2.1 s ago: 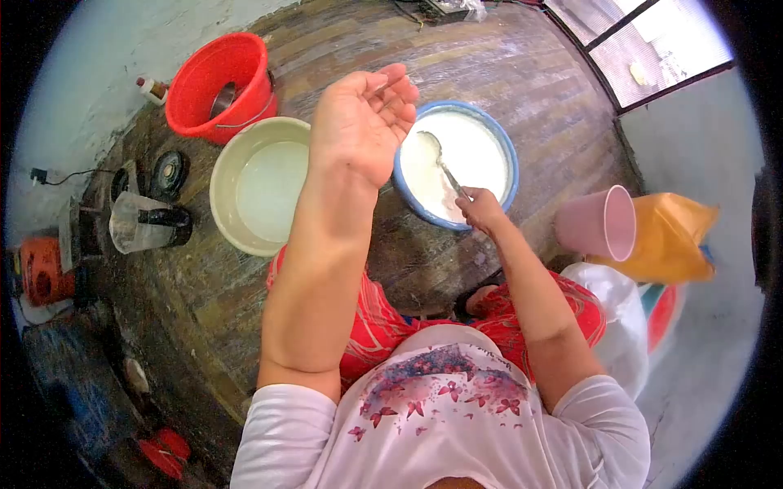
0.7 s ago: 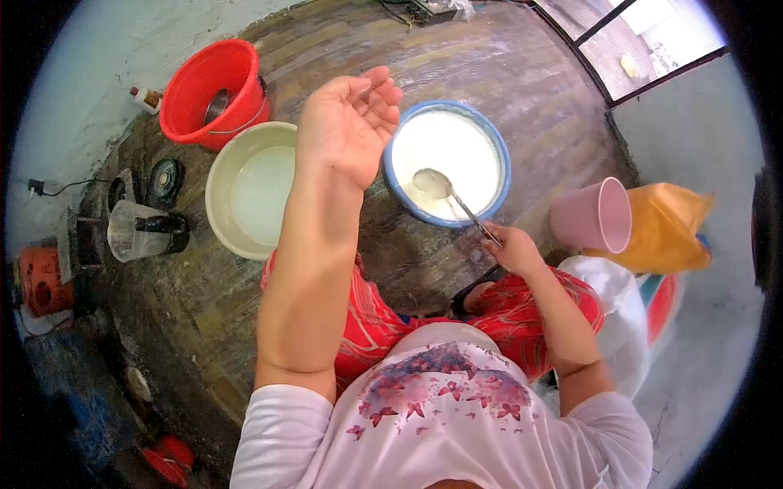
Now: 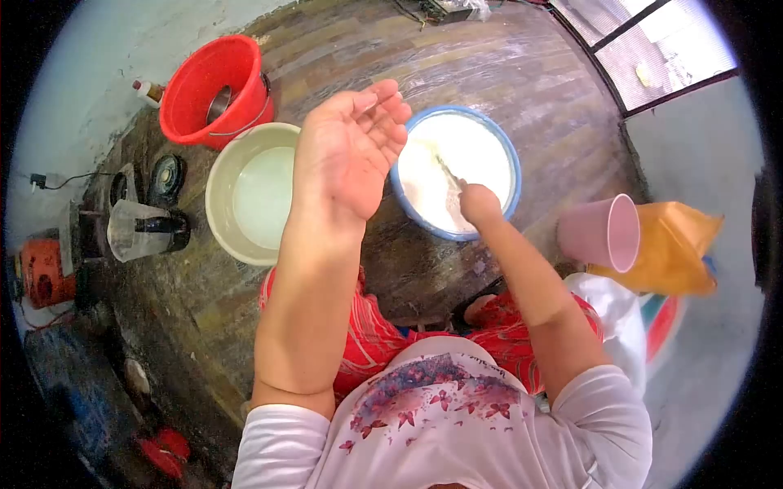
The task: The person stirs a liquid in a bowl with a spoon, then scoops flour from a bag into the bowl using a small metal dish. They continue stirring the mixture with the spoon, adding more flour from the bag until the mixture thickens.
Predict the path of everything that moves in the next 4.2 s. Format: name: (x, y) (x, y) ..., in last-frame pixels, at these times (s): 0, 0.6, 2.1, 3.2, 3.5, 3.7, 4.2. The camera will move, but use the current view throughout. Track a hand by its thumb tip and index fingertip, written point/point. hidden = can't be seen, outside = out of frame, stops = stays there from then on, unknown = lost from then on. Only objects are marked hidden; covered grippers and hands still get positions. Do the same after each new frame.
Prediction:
metal ladle: (448, 172) (506, 194) (479, 219) (449, 223) (452, 222) (452, 224) (457, 226)
left hand: (363, 98)/(387, 89) (376, 94)/(396, 93) stops
right hand: (463, 191)/(466, 193) (522, 217)/(518, 214) (489, 242)/(487, 233) (471, 258)/(472, 246) (474, 262)/(473, 251) (474, 261)/(475, 250) (485, 267)/(486, 254)

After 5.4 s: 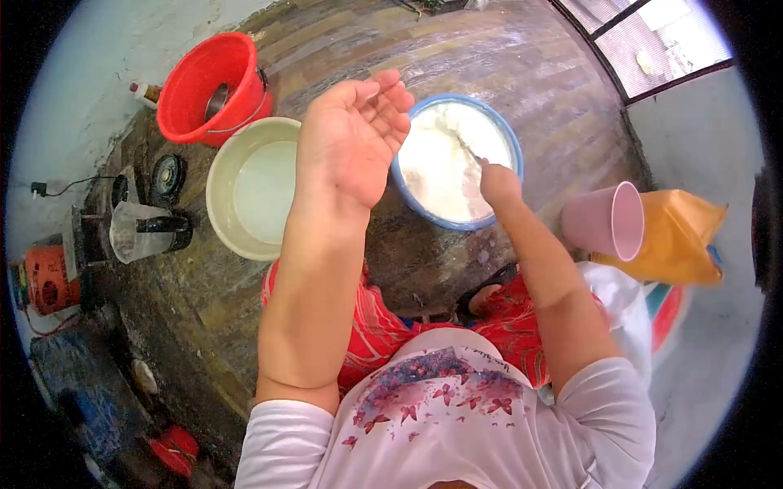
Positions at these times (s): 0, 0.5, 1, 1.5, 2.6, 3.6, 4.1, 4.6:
metal ladle: (466, 148) (478, 202) (448, 192) (448, 193) (449, 206) (500, 178) (467, 199) (452, 217)
right hand: (483, 166)/(487, 176) (490, 219)/(489, 222) (465, 218)/(462, 215) (467, 230)/(469, 218) (476, 245)/(477, 228) (513, 194)/(514, 194) (494, 226)/(492, 237) (474, 249)/(470, 246)

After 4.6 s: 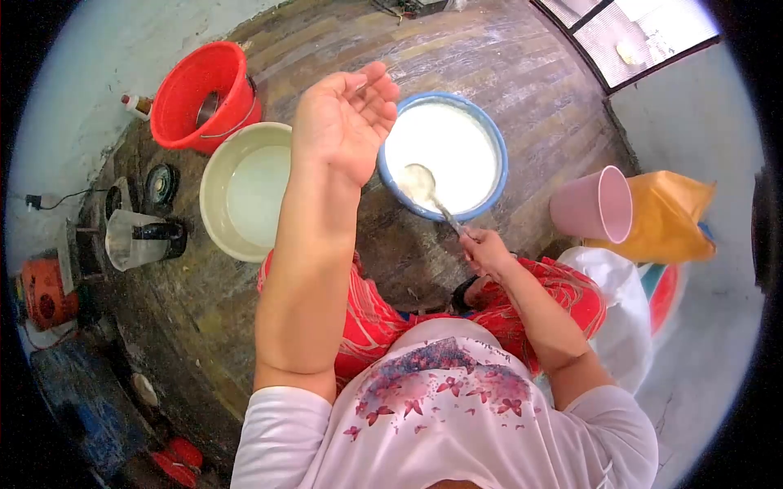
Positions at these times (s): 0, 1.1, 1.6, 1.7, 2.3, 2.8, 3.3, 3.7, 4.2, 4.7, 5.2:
metal ladle: (440, 207) (454, 204) (454, 203) (450, 211) (435, 194) (444, 138) (492, 189) (456, 191) (484, 138) (464, 208) (483, 153)
right hand: (464, 236)/(459, 234) (476, 245)/(471, 239) (479, 245)/(476, 237) (479, 253)/(479, 245) (462, 217)/(462, 213) (458, 151)/(464, 166) (510, 200)/(508, 200) (488, 220)/(481, 222) (511, 178)/(509, 159) (477, 225)/(475, 225) (505, 193)/(503, 177)

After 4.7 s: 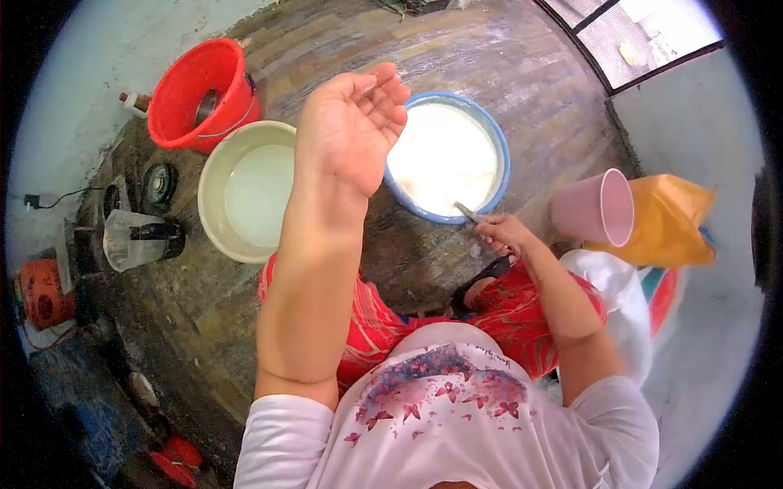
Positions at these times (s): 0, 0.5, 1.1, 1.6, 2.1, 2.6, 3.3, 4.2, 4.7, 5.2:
metal ladle: (466, 211) (486, 156) (452, 180) (435, 183) (442, 202) (440, 203) (451, 200) (433, 158) (472, 173) (470, 163)
right hand: (479, 229)/(476, 228) (508, 196)/(506, 180) (458, 195)/(454, 190) (453, 214)/(446, 209) (459, 239)/(453, 238) (460, 242)/(456, 242) (473, 243)/(467, 239) (454, 181)/(455, 176) (485, 191)/(488, 192) (496, 199)/(492, 189)

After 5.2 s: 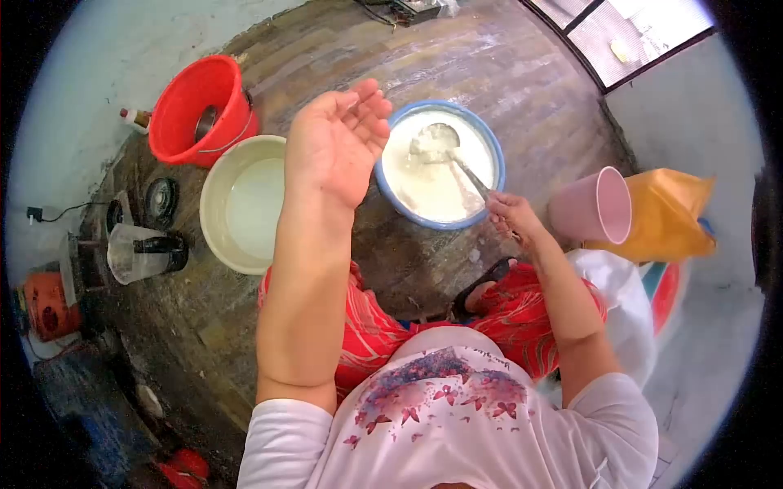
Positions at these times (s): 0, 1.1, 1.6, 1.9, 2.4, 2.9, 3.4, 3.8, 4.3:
metal ladle: (464, 169) (438, 170) (428, 181) (430, 186) (434, 187) (425, 192) (426, 199) (431, 202) (434, 207)
right hand: (491, 203)/(486, 194) (462, 204)/(460, 195) (446, 219)/(448, 205) (447, 228)/(449, 214) (450, 230)/(453, 216) (447, 225)/(449, 209) (452, 238)/(454, 223) (458, 245)/(459, 230) (463, 249)/(461, 230)

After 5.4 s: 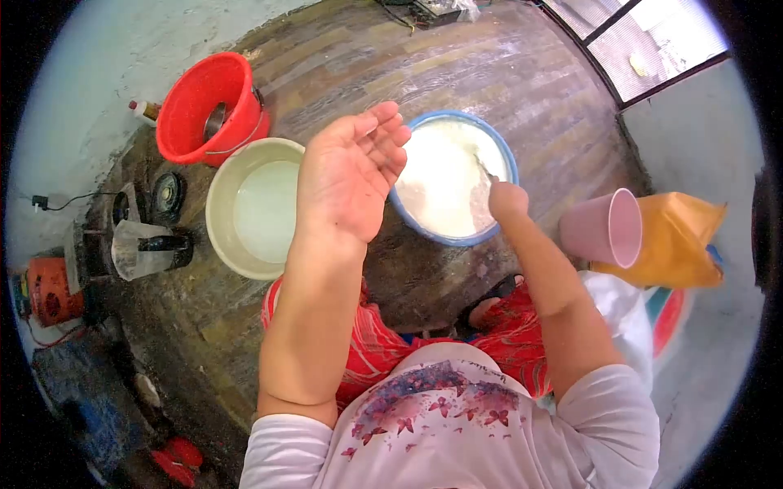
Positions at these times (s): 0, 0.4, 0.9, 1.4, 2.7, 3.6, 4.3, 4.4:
metal ladle: (485, 169) (499, 223) (464, 207) (488, 173) (470, 185) (440, 216) (440, 223) (446, 218)
right hand: (495, 187)/(498, 191) (510, 236)/(511, 234) (493, 241)/(486, 240) (503, 209)/(506, 193) (483, 223)/(488, 204) (460, 252)/(455, 246) (468, 261)/(466, 265) (470, 258)/(467, 259)

